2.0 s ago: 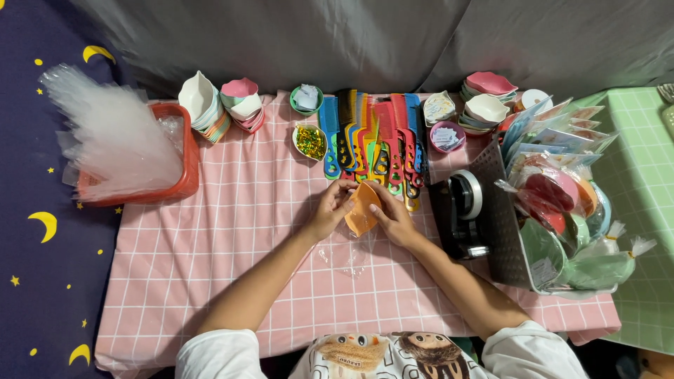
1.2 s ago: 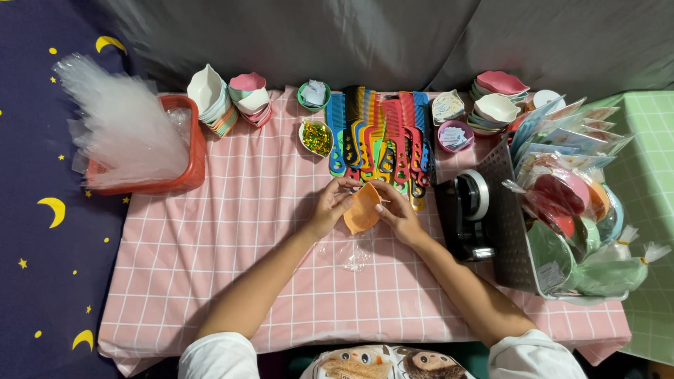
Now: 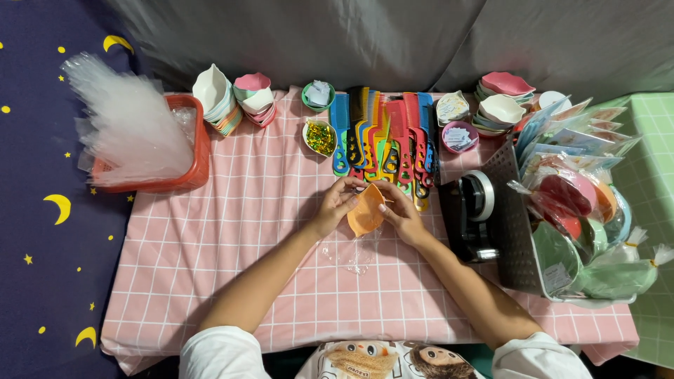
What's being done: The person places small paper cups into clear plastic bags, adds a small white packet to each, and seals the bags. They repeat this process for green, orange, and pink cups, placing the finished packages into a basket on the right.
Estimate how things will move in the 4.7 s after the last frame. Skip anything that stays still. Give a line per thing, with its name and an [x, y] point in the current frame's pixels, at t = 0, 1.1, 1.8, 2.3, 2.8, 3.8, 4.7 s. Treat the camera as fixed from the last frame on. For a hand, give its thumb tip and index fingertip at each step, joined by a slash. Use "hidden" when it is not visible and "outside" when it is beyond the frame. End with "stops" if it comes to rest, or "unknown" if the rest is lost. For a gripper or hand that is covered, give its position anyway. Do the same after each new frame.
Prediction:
orange leaf-shaped cup: [365, 211] [367, 210] [369, 208] [370, 211] [370, 214] [368, 213] [359, 187]
clear plastic bag: [351, 242] [354, 239] [354, 237] [358, 239] [359, 241] [361, 234] [361, 208]
left hand: [360, 197]/[364, 182] [360, 197]/[364, 181] [357, 192]/[363, 180] [332, 187]/[333, 173] [217, 251]/[195, 234] [256, 224]/[252, 202] [314, 102]/[320, 98]
right hand: [379, 204]/[374, 180] [381, 204]/[378, 180] [384, 201]/[381, 177] [385, 202]/[382, 179] [383, 205]/[381, 181] [379, 200]/[377, 182] [365, 166]/[358, 156]

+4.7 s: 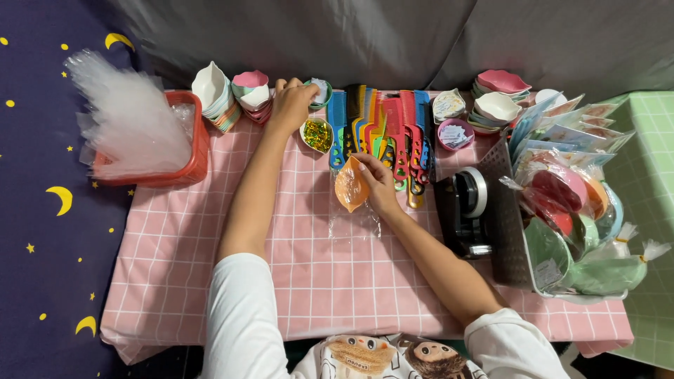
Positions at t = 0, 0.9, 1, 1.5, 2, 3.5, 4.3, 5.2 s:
small white paper packet: hidden [343, 150] [349, 159] [348, 166] [341, 160] [345, 185] stops
left hand: [310, 100]/[316, 96] [336, 149]/[340, 135] [341, 157]/[345, 147] [339, 165]/[344, 162] [334, 159]/[336, 156] [297, 144]/[301, 139] [320, 134]/[320, 133] [313, 141]/[321, 138]
right hand: [358, 163]/[352, 153] [351, 174]/[344, 158] [352, 176]/[346, 159] [357, 185]/[348, 151] [353, 173]/[358, 158] [361, 166]/[360, 160] stops

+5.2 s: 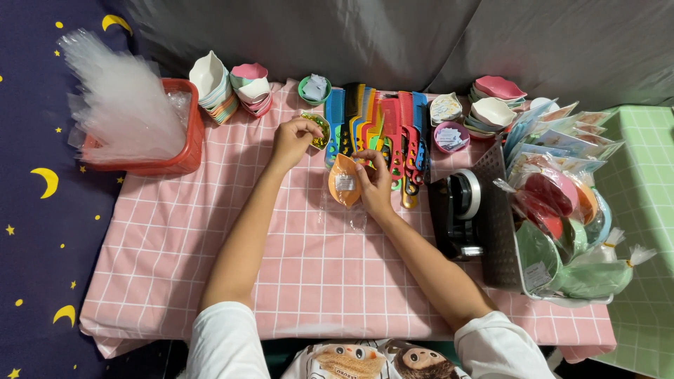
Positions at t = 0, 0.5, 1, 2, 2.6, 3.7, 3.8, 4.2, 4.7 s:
orange leaf-shaped cup: [344, 181] [347, 178] [335, 188] [345, 186] [345, 188] [347, 193] [347, 193] [353, 189] [352, 197]
clear plastic bag: [343, 194] [346, 190] [337, 182] [345, 180] [345, 182] [347, 186] [347, 186] [353, 182] [352, 179]
small white paper packet: [344, 183] [347, 178] [335, 190] [343, 192] [344, 193] [345, 198] [347, 196] [354, 196] hidden
left hand: [312, 135]/[321, 132] [340, 162]/[342, 153] [343, 159]/[343, 153] [338, 149]/[335, 149] [351, 162]/[347, 159] [352, 162]/[354, 163] [353, 163]/[355, 163] [353, 167]/[354, 164] [348, 165]/[351, 167]
right hand: [359, 162]/[358, 154] [363, 161]/[366, 164] [356, 168]/[363, 171] [357, 161]/[368, 143] [364, 157]/[357, 149] [360, 164]/[349, 160] [360, 163]/[351, 159] [366, 160]/[357, 166] [349, 168]/[349, 166]

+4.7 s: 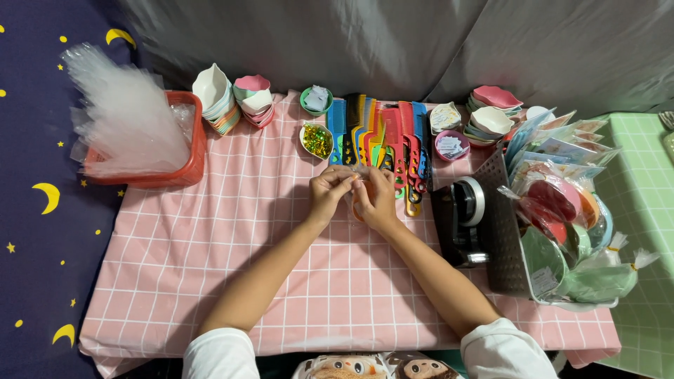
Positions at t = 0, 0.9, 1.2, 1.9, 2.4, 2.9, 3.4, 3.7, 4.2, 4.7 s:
clear plastic bag: [358, 189] [357, 180] [356, 179] [361, 199] [361, 200] [357, 199] [358, 213] [358, 215] [353, 216] [350, 216]
left hand: [353, 176]/[357, 178] [353, 174]/[353, 170] [350, 171]/[353, 168] [345, 171]/[337, 165] [344, 171]/[335, 168] [353, 176]/[354, 173] [364, 184]/[367, 196] [365, 191]/[366, 194] [361, 190]/[369, 191] [366, 183]/[371, 194]
right hand: [354, 180]/[354, 178] [351, 184]/[356, 192] [352, 181]/[353, 189] [362, 172]/[351, 182] [358, 175]/[349, 181] [360, 175]/[349, 171] [355, 181]/[344, 177] [353, 181]/[343, 177] [351, 178]/[345, 171] [359, 174]/[353, 170]

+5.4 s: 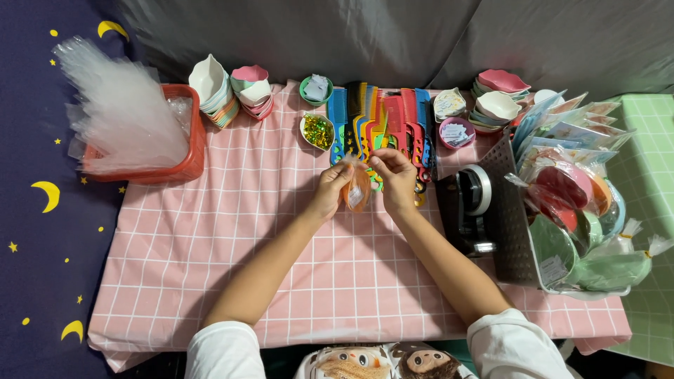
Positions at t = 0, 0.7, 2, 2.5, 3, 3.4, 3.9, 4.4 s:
orange leaf-shaped cup: [356, 189] [354, 189] [344, 199] [341, 194] [345, 189] [352, 194] [348, 183] [355, 190]
clear plastic bag: [356, 186] [353, 185] [344, 197] [342, 192] [347, 187] [353, 191] [359, 177] [359, 182]
small white paper packet: [355, 195] [353, 193] [342, 201] [334, 200] hidden hidden hidden hidden
left hand: [356, 161]/[360, 168] [355, 163]/[363, 162] [357, 175]/[351, 168] [357, 171]/[342, 158] [354, 170]/[355, 161] [353, 174]/[354, 166] [355, 174]/[360, 170] [359, 176]/[363, 176]
right hand: [372, 158]/[376, 150] [357, 166]/[363, 159] [350, 178]/[350, 159] [352, 175]/[352, 169] [356, 168]/[360, 162] stops

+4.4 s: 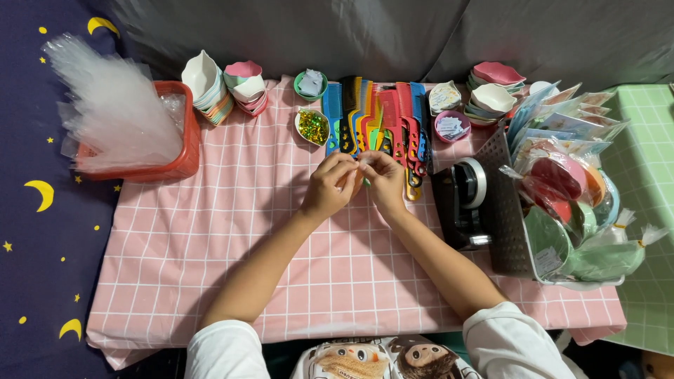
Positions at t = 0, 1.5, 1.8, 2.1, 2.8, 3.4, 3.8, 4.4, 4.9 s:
orange leaf-shaped cup: [351, 183] [347, 210] [350, 201] [342, 189] [429, 198] [668, 294] [612, 261] [591, 256] [581, 255]
clear plastic bag: [355, 176] [346, 210] [350, 201] [339, 186] [425, 192] [664, 293] [614, 258] [596, 253] [585, 252]
small white paper packet: hidden [342, 217] [349, 209] [341, 201] [421, 210] [639, 290] hidden hidden hidden
gold twist tie: [357, 164] hidden hidden hidden hidden hidden [650, 240] [627, 236] [618, 235]
left hand: [354, 170]/[358, 169] [356, 178]/[353, 167] [349, 167]/[349, 161] [331, 154]/[324, 154] [338, 160]/[342, 162] [349, 171]/[352, 170] [348, 172]/[351, 172] stops
right hand: [355, 163]/[359, 154] [355, 167]/[351, 162] [353, 165]/[356, 146] [343, 194]/[339, 160] [432, 200]/[424, 162] outside [604, 265]/[666, 244] [572, 267]/[629, 248] [570, 267]/[614, 257]

